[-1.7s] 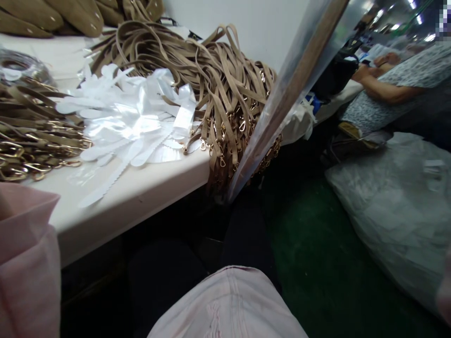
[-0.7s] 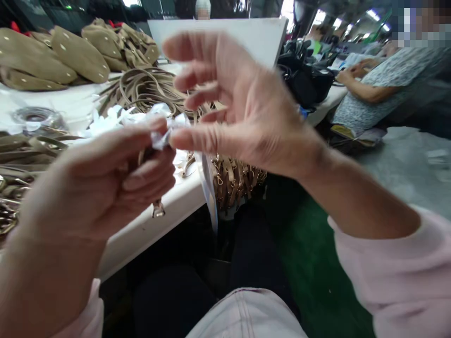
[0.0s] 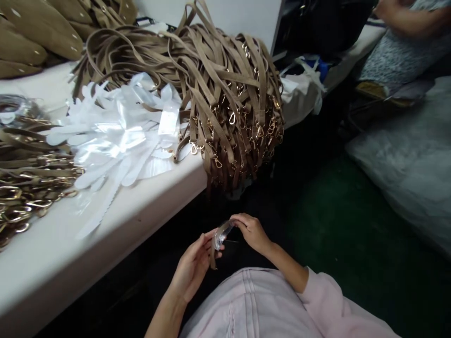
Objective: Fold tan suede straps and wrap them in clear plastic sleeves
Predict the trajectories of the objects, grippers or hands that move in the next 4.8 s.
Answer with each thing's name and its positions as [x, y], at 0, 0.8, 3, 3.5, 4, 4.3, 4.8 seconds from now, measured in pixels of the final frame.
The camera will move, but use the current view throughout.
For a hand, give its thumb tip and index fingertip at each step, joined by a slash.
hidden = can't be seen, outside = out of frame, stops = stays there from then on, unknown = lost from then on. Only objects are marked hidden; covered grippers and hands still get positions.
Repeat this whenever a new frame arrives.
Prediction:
tan suede strap in clear plastic sleeve: [224, 232] [218, 225] [243, 204] [250, 207] [206, 212] [209, 235] [203, 236]
left hand: [208, 234]/[220, 231] [184, 237]/[191, 246] unknown
right hand: [235, 220]/[229, 222] [231, 228]/[222, 208] [326, 167]/[322, 167] [310, 190]/[309, 192] [276, 199]/[270, 192] [220, 230]/[209, 215] [213, 235]/[206, 238]

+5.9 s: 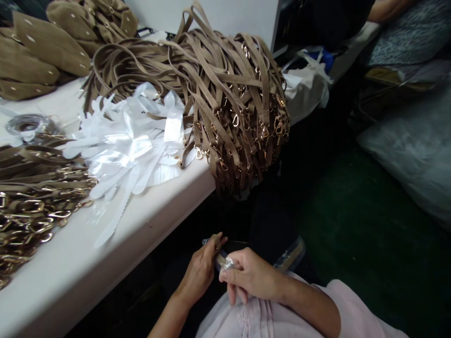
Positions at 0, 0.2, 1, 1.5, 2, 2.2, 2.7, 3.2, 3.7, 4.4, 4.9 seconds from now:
tan suede strap in clear plastic sleeve: [225, 262] [232, 254] [235, 269] [219, 252] [194, 238] [193, 232] [209, 240] [229, 251] [210, 250] [200, 236] [226, 247]
left hand: [221, 256]/[224, 238] [224, 266]/[229, 245] [237, 282]/[241, 292] [203, 269]/[221, 262] [195, 245]/[194, 222] [200, 234]/[194, 213] [211, 245]/[216, 232] [231, 268]/[234, 265] [199, 266]/[220, 248] [203, 242]/[203, 220] [231, 265]/[232, 248]
right hand: [220, 272]/[226, 282] [228, 255]/[229, 268] [233, 258]/[239, 261] [239, 251]/[223, 237] [215, 250]/[209, 258] [218, 252]/[206, 260] [234, 241]/[227, 265] [235, 257]/[237, 251] [232, 251]/[225, 239] [230, 255]/[225, 283] [246, 266]/[243, 277]

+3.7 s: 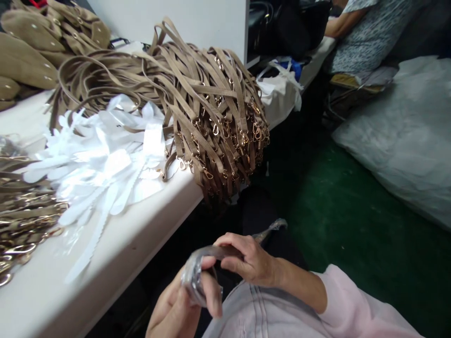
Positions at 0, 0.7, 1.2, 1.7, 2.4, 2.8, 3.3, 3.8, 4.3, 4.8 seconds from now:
tan suede strap in clear plastic sleeve: [199, 265] [187, 251] [215, 257] [218, 280] [176, 242] [224, 264] [223, 276] [184, 252] [169, 239] [194, 242]
left hand: [186, 285]/[208, 261] [190, 257]/[189, 234] [223, 276]/[223, 257] [211, 300]/[235, 285] [183, 241]/[186, 228] [226, 282]/[234, 267] [217, 289]/[237, 279] [159, 259]/[185, 235] [150, 247]/[165, 223] [201, 247]/[205, 232]
right hand: [221, 261]/[215, 250] [218, 267]/[216, 297] [235, 275]/[234, 287] [232, 254]/[224, 254] [218, 298]/[213, 317] [233, 238]/[238, 252] [233, 245]/[241, 254] [221, 251]/[219, 265] [216, 273]/[211, 256] [225, 273]/[209, 251]

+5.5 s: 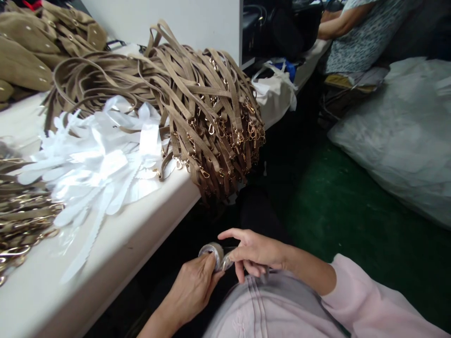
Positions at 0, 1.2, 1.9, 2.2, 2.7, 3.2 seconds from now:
tan suede strap in clear plastic sleeve: [213, 256] [186, 255] [190, 243] [193, 232] [213, 240] [216, 260]
left hand: [220, 271]/[217, 275] [166, 256]/[187, 242] [177, 248]/[190, 232] [198, 240]/[205, 230] [217, 256]/[222, 253] [223, 275]/[224, 283]
right hand: [229, 261]/[218, 244] [214, 266]/[203, 245] [219, 243]/[212, 270] [213, 252]/[206, 271] [223, 248]/[220, 274] [234, 231]/[219, 253]

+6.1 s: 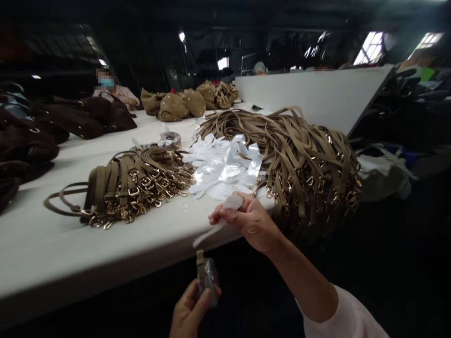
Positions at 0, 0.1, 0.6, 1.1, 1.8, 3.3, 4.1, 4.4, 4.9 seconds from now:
tan suede strap in clear plastic sleeve: [206, 277] [207, 278] [256, 305] [273, 320] [271, 318] [270, 307] [225, 285] stops
white serrated plastic tie: [222, 214] [266, 280] outside outside outside outside [245, 321] [235, 306] [226, 291]
left hand: [210, 289]/[215, 292] [212, 287]/[217, 292] [259, 332]/[257, 312] outside/[265, 317] outside/[264, 309] [260, 308]/[261, 313] [218, 297]/[222, 294] [222, 297]/[228, 284] [221, 285]/[222, 286]
right hand: [219, 214]/[225, 213] [236, 244]/[244, 243] [264, 313]/[260, 332] [273, 316]/[267, 324] [279, 327]/[267, 317] [273, 307]/[265, 308] [227, 295]/[222, 299] [226, 288]/[224, 301] [220, 291]/[224, 305]

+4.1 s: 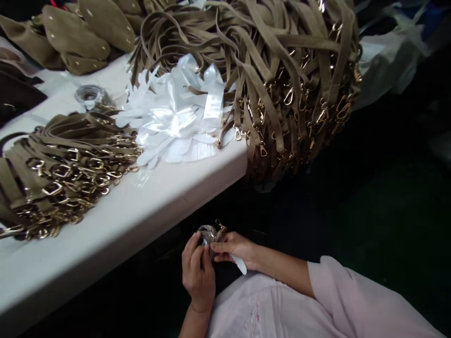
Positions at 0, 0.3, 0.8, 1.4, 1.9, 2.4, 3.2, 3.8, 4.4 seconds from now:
white serrated plastic tie: [234, 257] [225, 247] [214, 240] [224, 239] [214, 238] [201, 237] [202, 235] [207, 237] [206, 237]
left hand: [207, 248]/[209, 246] [213, 244]/[215, 234] [207, 239]/[209, 239] [211, 241]/[214, 238] [204, 238]/[206, 239] [196, 234]/[198, 235] [198, 236]/[198, 235] [207, 240]/[207, 242] [209, 239]/[208, 236]
right hand: [212, 247]/[212, 247] [212, 239]/[216, 245] [209, 242]/[217, 249] [215, 240]/[221, 239] [213, 247]/[213, 237] [204, 243]/[203, 242] [204, 236]/[208, 239] [210, 234]/[211, 238] [207, 237]/[212, 240]

